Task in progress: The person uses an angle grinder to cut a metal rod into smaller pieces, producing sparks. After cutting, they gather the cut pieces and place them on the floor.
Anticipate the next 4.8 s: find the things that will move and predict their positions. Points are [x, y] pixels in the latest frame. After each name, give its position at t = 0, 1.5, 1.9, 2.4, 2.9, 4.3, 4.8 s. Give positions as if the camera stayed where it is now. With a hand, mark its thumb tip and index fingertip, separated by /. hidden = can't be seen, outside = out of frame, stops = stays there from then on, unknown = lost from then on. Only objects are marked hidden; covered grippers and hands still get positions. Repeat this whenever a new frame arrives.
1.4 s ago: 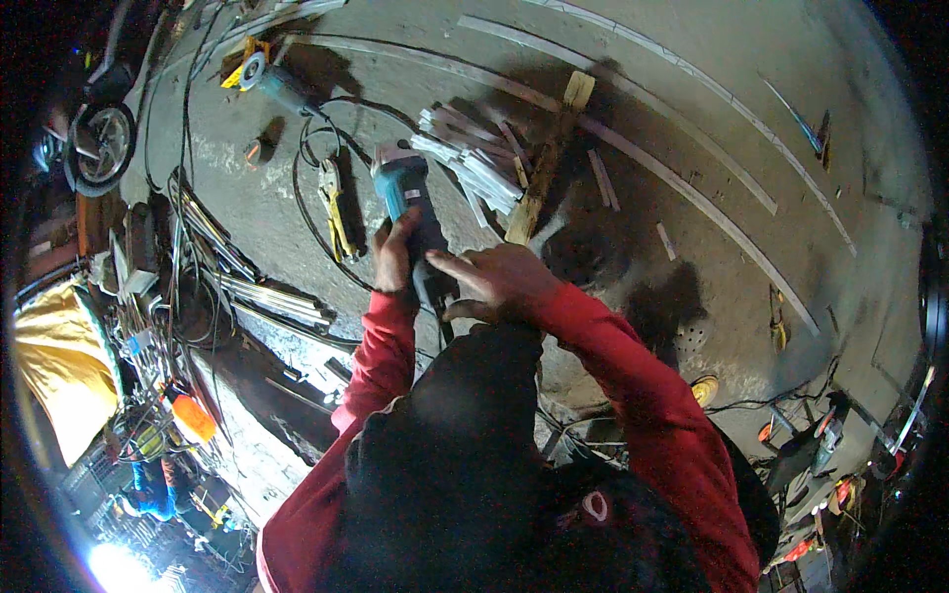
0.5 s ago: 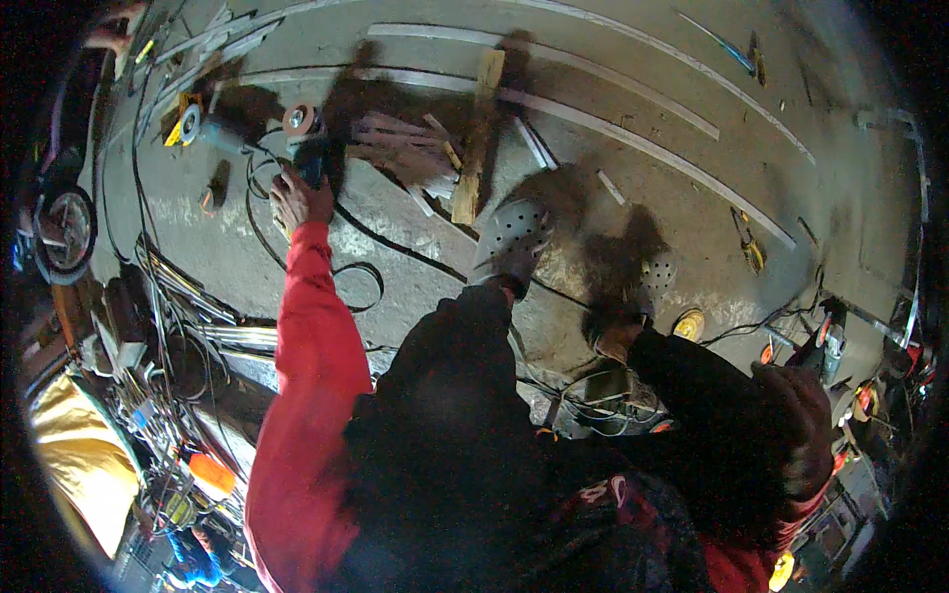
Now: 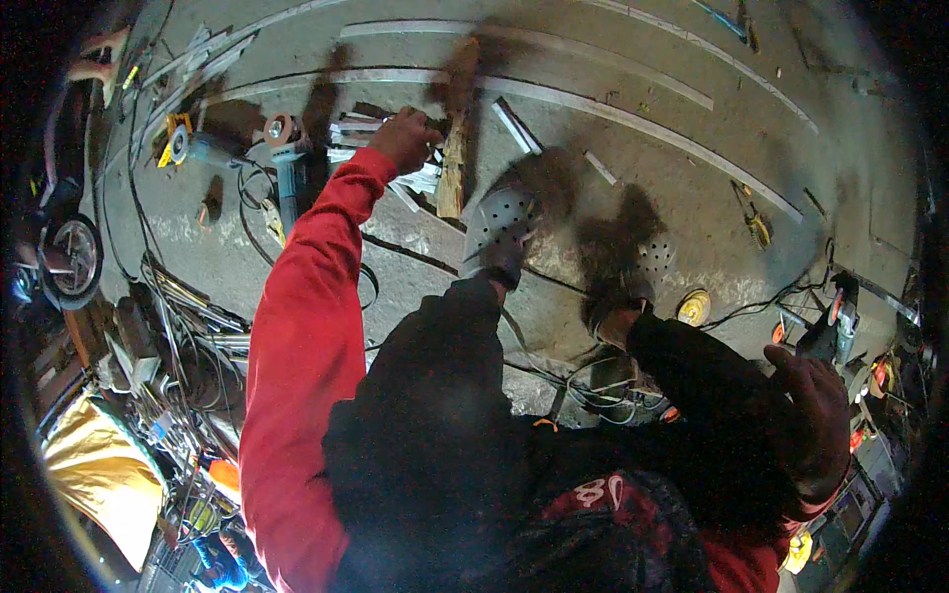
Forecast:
bundle of shorter cut metal pieces: hidden hidden hidden [391, 134] [374, 130] [390, 127] [496, 143]
small metal offcut: [436, 125] [609, 180] stops
left hand: [424, 148]/[434, 142] [400, 168]/[407, 153] [394, 162]/[409, 144] [392, 157]/[399, 137] [376, 118]/[382, 127] [405, 145]/[401, 140] [466, 118]/[480, 95]
right hand: [763, 405]/[776, 343] [768, 395]/[783, 349] [770, 394]/[786, 346] [772, 399]/[787, 345] [773, 399]/[786, 348] [428, 232]/[430, 208] [469, 239]/[471, 231]

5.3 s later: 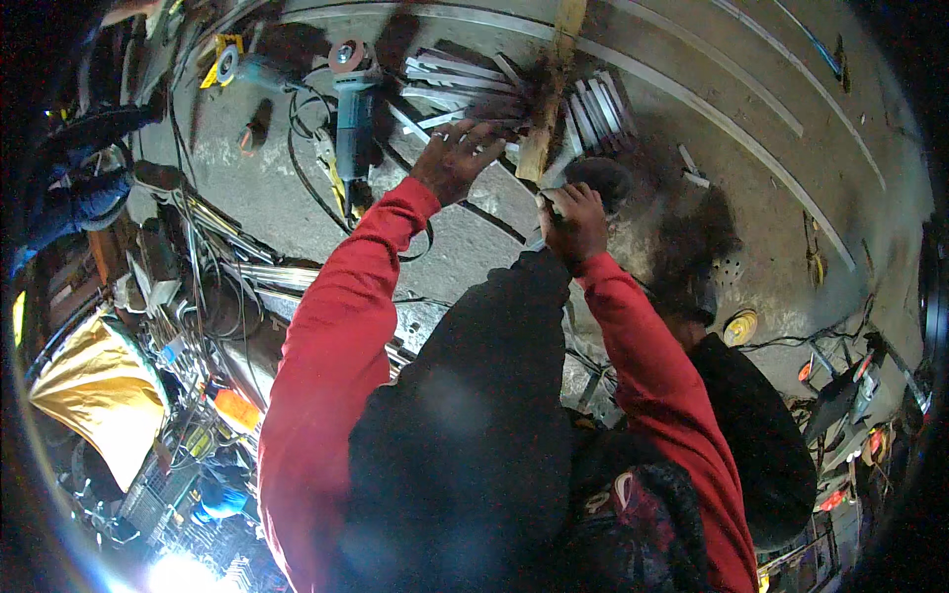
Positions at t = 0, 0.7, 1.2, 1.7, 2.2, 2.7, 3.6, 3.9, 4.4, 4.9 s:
left hand: [472, 160]/[498, 142] [468, 143]/[473, 134] [524, 139]/[518, 124] [456, 162]/[460, 138] [413, 129]/[416, 118] [454, 183]/[466, 164] [516, 75]/[522, 66] [505, 63]/[503, 54] [531, 85]/[522, 72] [436, 149]/[437, 119]

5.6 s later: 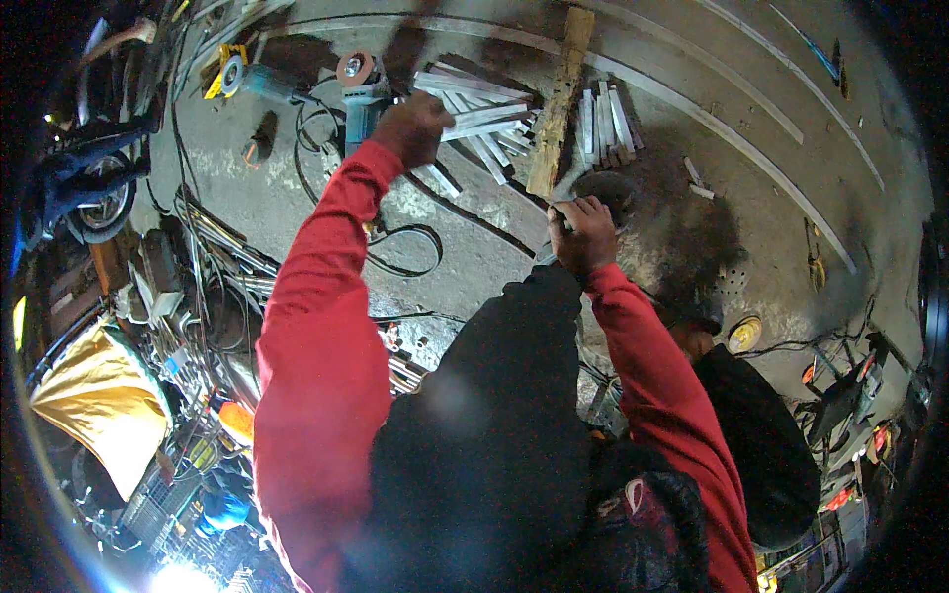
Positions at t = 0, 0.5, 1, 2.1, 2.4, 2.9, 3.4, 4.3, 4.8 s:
bundle of longer cut metal pieces: [474, 119] [480, 113] [490, 115] [456, 67] [440, 37] [453, 111] [463, 126] [463, 120] [453, 106]
left hand: [438, 133]/[446, 121] [450, 152]/[472, 135] [459, 127]/[489, 81] [456, 90]/[436, 65] [394, 10]/[413, 14] [423, 100]/[444, 78] [423, 111]/[444, 91] [476, 100]/[460, 100] [473, 106]/[445, 92]
right hand: [555, 215]/[557, 207] [555, 216]/[557, 208] [553, 215]/[556, 207] [551, 215]/[555, 208] [553, 218]/[555, 209] [537, 160]/[541, 141] [548, 170]/[542, 172] [607, 215]/[622, 196] [496, 179]/[535, 121]

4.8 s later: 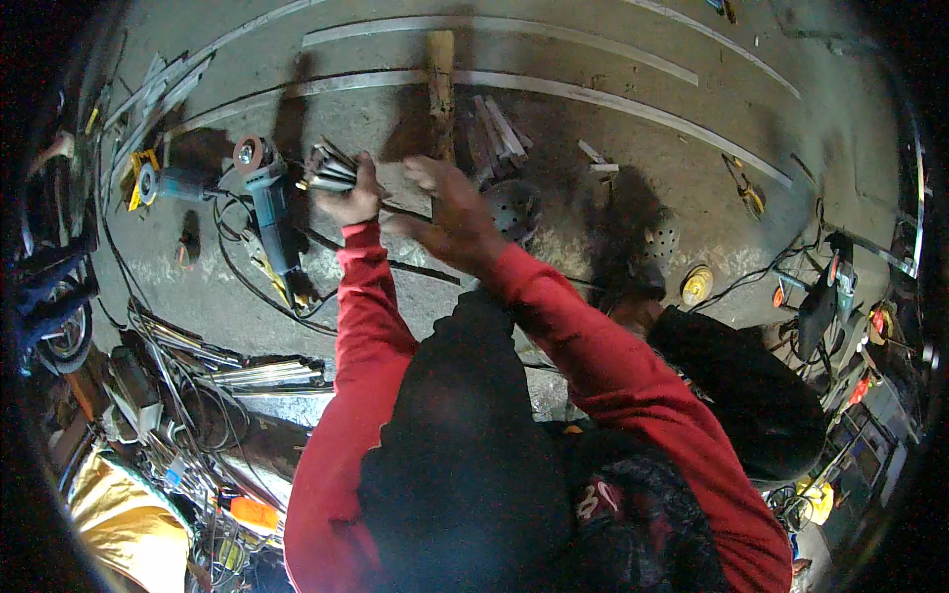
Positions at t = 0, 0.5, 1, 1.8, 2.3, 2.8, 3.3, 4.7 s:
bundle of longer cut metal pieces: [335, 170] [381, 156] [648, 200] [706, 196] [699, 204] stops
bundle of shorter cut metal pieces: [497, 136] [497, 136] [497, 136] [497, 136] [495, 132] [486, 121] [484, 131] [476, 130]
left hand: [363, 158]/[336, 152] [391, 177]/[390, 167] [488, 217]/[475, 167] [480, 257]/[466, 220] [439, 208]/[410, 189] [460, 194]/[428, 160] [461, 192]/[416, 169] [457, 197]/[429, 182]
right hand: [394, 226]/[414, 160] [359, 191]/[382, 135] [653, 164]/[641, 169] [673, 166]/[712, 168] [463, 148]/[492, 99] [467, 148]/[500, 121] [475, 160]/[505, 124] [484, 132]/[494, 125]

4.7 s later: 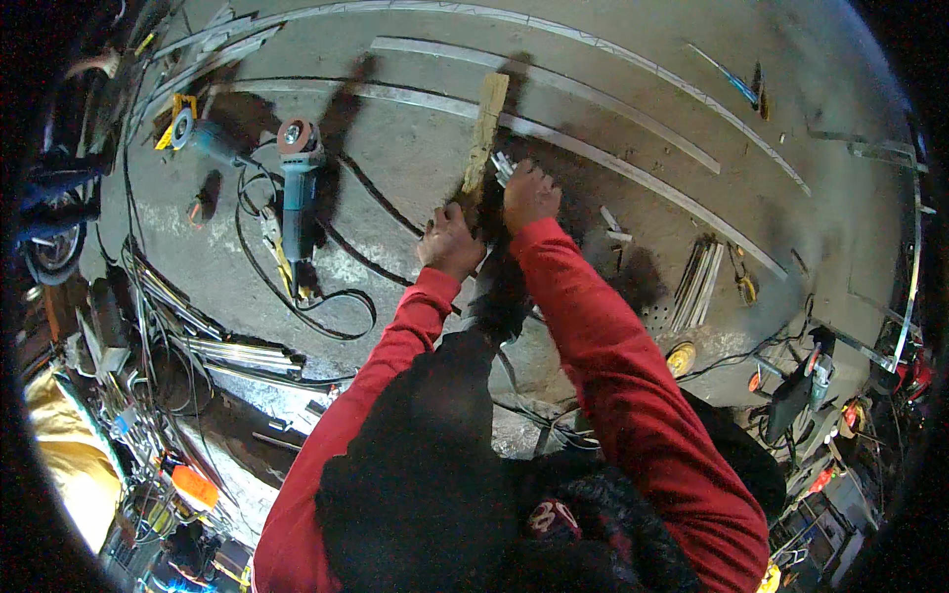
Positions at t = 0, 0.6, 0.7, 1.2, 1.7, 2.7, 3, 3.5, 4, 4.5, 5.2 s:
bundle of shorter cut metal pieces: [512, 175] [576, 192] [598, 193] hidden [847, 390] [715, 301] [727, 329] hidden hidden hidden hidden
left hand: [477, 232]/[453, 212] [472, 215]/[459, 205] [451, 184]/[485, 195] [714, 32]/[804, 17] [838, 539]/[828, 370] unknown
right hand: [516, 178]/[526, 173] [577, 175]/[563, 181] [589, 163]/[573, 169] unknown

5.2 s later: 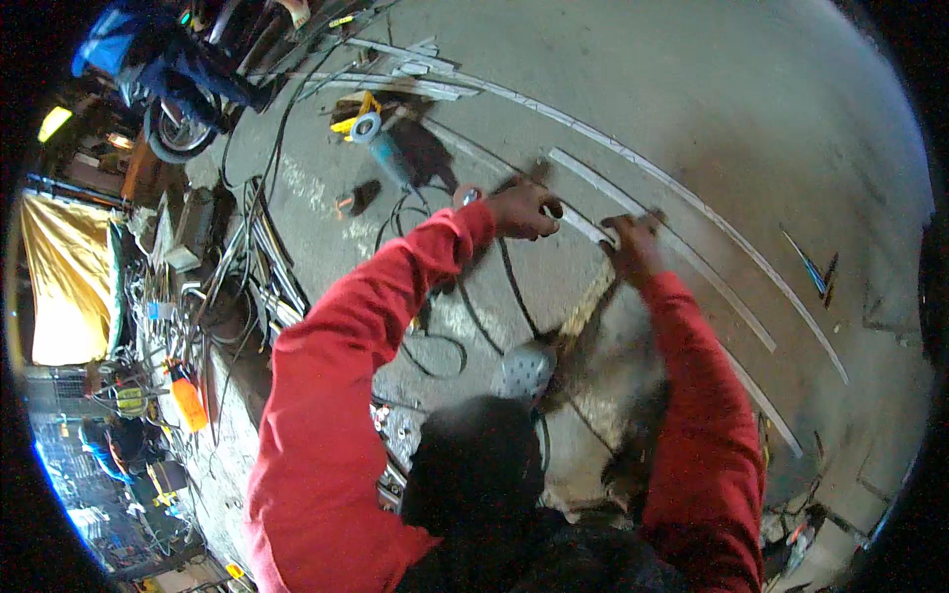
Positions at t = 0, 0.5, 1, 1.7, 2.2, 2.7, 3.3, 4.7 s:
long plain metal strip: [408, 56] [408, 56] [421, 55] [413, 56] [447, 65] [521, 115] [549, 147] [563, 145]
left hand: [563, 229]/[561, 221] [510, 146]/[510, 147] [446, 71]/[421, 78] [445, 79]/[439, 86] [522, 105]/[526, 118] [661, 217]/[672, 216] [522, 142]/[530, 126] [480, 94]/[477, 86]
right hand: [604, 246]/[604, 224] [537, 213]/[555, 198] [537, 222]/[554, 202] [538, 230]/[556, 207] [538, 225]/[556, 206] [542, 243]/[559, 227] [539, 224]/[556, 202] [539, 224]/[556, 204]

